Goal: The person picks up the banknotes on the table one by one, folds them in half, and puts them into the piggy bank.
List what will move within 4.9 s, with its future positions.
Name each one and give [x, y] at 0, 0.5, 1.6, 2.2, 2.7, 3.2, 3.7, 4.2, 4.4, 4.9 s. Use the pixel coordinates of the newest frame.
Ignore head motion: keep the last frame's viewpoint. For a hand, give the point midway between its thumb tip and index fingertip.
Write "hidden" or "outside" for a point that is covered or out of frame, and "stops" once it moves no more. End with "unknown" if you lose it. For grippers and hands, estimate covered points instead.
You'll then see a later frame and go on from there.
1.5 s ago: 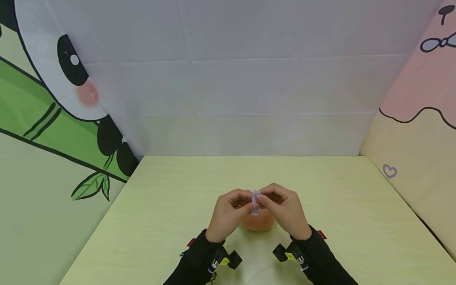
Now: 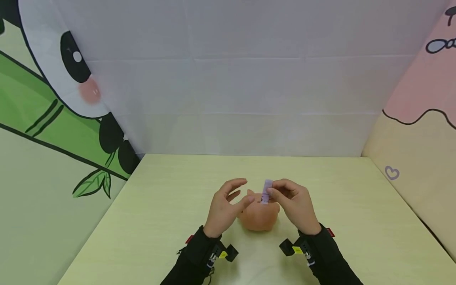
folded purple banknote: [266, 192] [275, 187] [266, 193] [265, 194] [263, 196] [262, 198] stops
left hand: [243, 189] [245, 195] [250, 203] stops
right hand: [262, 189] [269, 185] [260, 191] [259, 192] [257, 194] [257, 199] [257, 196] [258, 197] stops

